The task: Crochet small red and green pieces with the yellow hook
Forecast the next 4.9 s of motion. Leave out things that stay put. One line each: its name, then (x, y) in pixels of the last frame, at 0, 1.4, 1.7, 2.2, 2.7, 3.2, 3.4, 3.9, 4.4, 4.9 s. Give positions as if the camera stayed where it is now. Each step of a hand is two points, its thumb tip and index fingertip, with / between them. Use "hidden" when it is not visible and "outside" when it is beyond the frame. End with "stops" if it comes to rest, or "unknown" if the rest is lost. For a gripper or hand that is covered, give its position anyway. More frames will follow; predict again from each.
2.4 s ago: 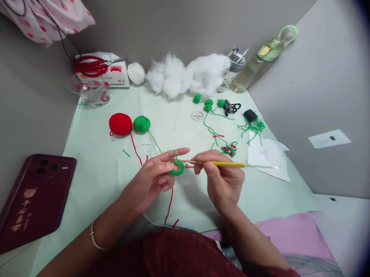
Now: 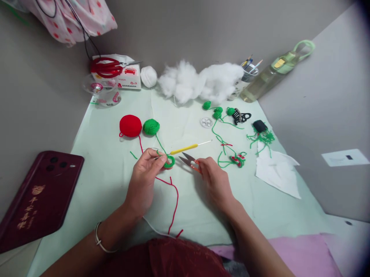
yellow crochet hook: (184, 149) (186, 149) (190, 152) (197, 158) (203, 165) (209, 172) (213, 165) (225, 170) (224, 179) (215, 204)
green crocheted ring: (169, 162) (170, 162) (173, 164) (179, 170) (181, 168) (184, 171) (183, 170) (182, 172) (181, 173) (179, 171)
small orange-handled thread snips: (191, 162) (190, 175) (195, 171) hidden hidden hidden hidden (194, 174) stops
left hand: (167, 155)/(162, 159) (168, 156)/(164, 159) (170, 157)/(167, 160) (176, 163)/(174, 165) (184, 166)/(180, 154) (187, 172)/(183, 150) (184, 168)/(182, 151) (183, 168)/(181, 153) stops
right hand: (202, 165)/(194, 164) (193, 179)/(189, 170) (191, 177)/(193, 165) (190, 168)/(187, 175) (194, 164)/(189, 155) (190, 169)/(185, 165) (197, 164)/(191, 161) (205, 167)/(196, 166) (199, 174)/(187, 172) (190, 181)/(178, 176)

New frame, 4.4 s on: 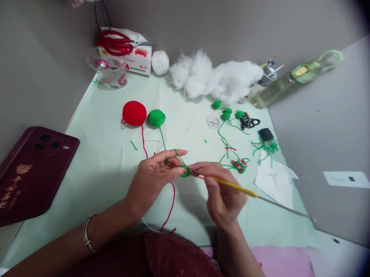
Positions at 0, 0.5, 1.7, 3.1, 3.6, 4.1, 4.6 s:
yellow crochet hook: (234, 186) (221, 212) (226, 168) (220, 210) (226, 178) (232, 167) (204, 213)
green crocheted ring: (186, 172) (182, 170) (187, 172) (186, 177) (188, 174) (187, 184) (184, 181)
strand of green yarn: (164, 142) (164, 141) (164, 142) (167, 144) (166, 143) (174, 143) (171, 142)
left hand: (188, 167)/(187, 153) (186, 165)/(185, 152) (189, 167)/(188, 150) (190, 169)/(190, 151) (192, 173)/(191, 148) (196, 180)/(204, 160) (196, 169)/(194, 150)
right hand: (205, 175)/(194, 172) (194, 181)/(184, 175) (210, 165)/(201, 167) (195, 182)/(187, 177) (204, 171)/(195, 170) (220, 164)/(210, 170) (191, 180)/(185, 176)

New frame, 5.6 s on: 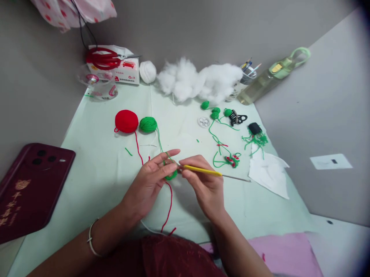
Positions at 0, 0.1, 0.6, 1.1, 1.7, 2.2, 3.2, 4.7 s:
yellow crochet hook: (202, 171) (196, 174) (174, 197) (172, 197) (172, 195) (171, 186) (177, 192) (177, 197)
green crocheted ring: (171, 174) (165, 172) (167, 180) (168, 181) (169, 181) (165, 174) (171, 182) (171, 182)
small orange-handled thread snips: (185, 168) (185, 168) (193, 164) (193, 166) (191, 166) (192, 159) (188, 151) (189, 158)
left hand: (179, 162)/(180, 150) (174, 160)/(175, 147) (179, 171)/(181, 151) (181, 172)/(184, 153) (181, 172)/(183, 154) (177, 162)/(176, 148) (181, 175)/(179, 149) (183, 170)/(182, 154)
right hand: (184, 171)/(179, 163) (180, 173)/(180, 159) (198, 166)/(191, 163) (189, 168)/(189, 162) (188, 169)/(188, 160) (193, 163)/(193, 151) (197, 154)/(189, 153) (188, 159)/(188, 154)

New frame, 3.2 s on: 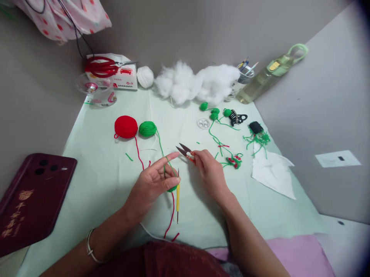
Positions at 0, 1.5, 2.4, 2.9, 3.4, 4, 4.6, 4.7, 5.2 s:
yellow crochet hook: (178, 197) (178, 203) (191, 170) (193, 171) (194, 167) (191, 176) (189, 183) stops
green crocheted ring: (172, 187) (172, 187) (169, 178) (168, 182) (171, 181) (154, 163) (160, 165) (162, 165) (169, 174)
small orange-handled thread snips: (188, 154) (190, 161) (195, 157) (195, 157) (195, 157) (195, 157) (190, 158) (184, 161) (186, 159)
left hand: (182, 179)/(178, 152) (183, 175)/(182, 157) (179, 175)/(180, 164) (178, 182)/(176, 187) (182, 181)/(179, 186) (162, 158)/(158, 162) (163, 156)/(162, 160) (165, 156)/(164, 160) (174, 166)/(173, 168)
right hand: (198, 157)/(190, 155) (188, 163)/(188, 157) (179, 170)/(188, 183) (183, 174)/(189, 186) (185, 169)/(188, 180) (191, 167)/(188, 173) (192, 155)/(183, 156) (183, 163)/(176, 165) (183, 160)/(181, 163)

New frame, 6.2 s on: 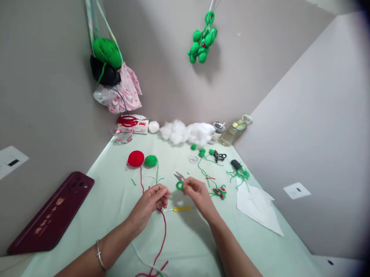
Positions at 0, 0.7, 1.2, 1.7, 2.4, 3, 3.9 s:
yellow crochet hook: (182, 209) (182, 209) (182, 209) hidden hidden (181, 191) (185, 198)
green crocheted ring: (180, 185) (200, 171) stops
strand of green yarn: (157, 175) (157, 175) (160, 178) (149, 175) (152, 177) (158, 192) (158, 188)
left hand: (170, 187)/(169, 195) (172, 190)/(170, 205) (172, 188)/(169, 203) (142, 165)/(141, 169) (150, 166)/(155, 178) (162, 180)/(152, 211) (172, 178)/(175, 181)
right hand: (183, 185)/(183, 188) (174, 197)/(170, 202) (177, 193)/(171, 197) (168, 203)/(163, 201) (188, 190)/(182, 193) (169, 190)/(163, 186) (175, 197)/(176, 202)

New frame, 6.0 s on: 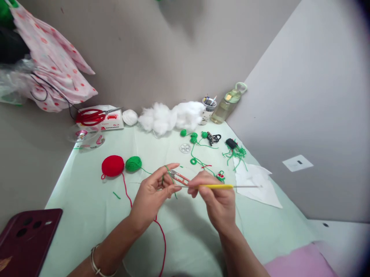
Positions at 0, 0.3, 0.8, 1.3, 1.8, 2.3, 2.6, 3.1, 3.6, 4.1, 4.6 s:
yellow crochet hook: (217, 186) (199, 185) (209, 208) (203, 175) (204, 216) (210, 190) (213, 187) (215, 176) (213, 181) (190, 220) (208, 204)
strand of green yarn: (168, 171) (176, 177) (170, 174) (175, 178) (173, 176) (171, 175) (171, 174) (172, 176) (173, 176) (170, 185) (153, 179)
left hand: (183, 183)/(179, 165) (189, 197)/(189, 180) (179, 179)/(180, 164) (187, 190)/(186, 174) (180, 181)/(179, 167) (178, 177)/(179, 166) (177, 176)/(177, 166) (178, 178)/(181, 172) (177, 178)/(182, 171) (183, 181)/(184, 170) (182, 181)/(184, 170)
right hand: (198, 185)/(185, 185) (187, 185)/(183, 199) (186, 197)/(176, 191) (193, 177)/(187, 192) (183, 195)/(178, 188) (191, 186)/(186, 181) (193, 182)/(187, 178) (203, 174)/(196, 177) (195, 179)/(188, 178) (182, 192)/(172, 187) (189, 189)/(180, 184)

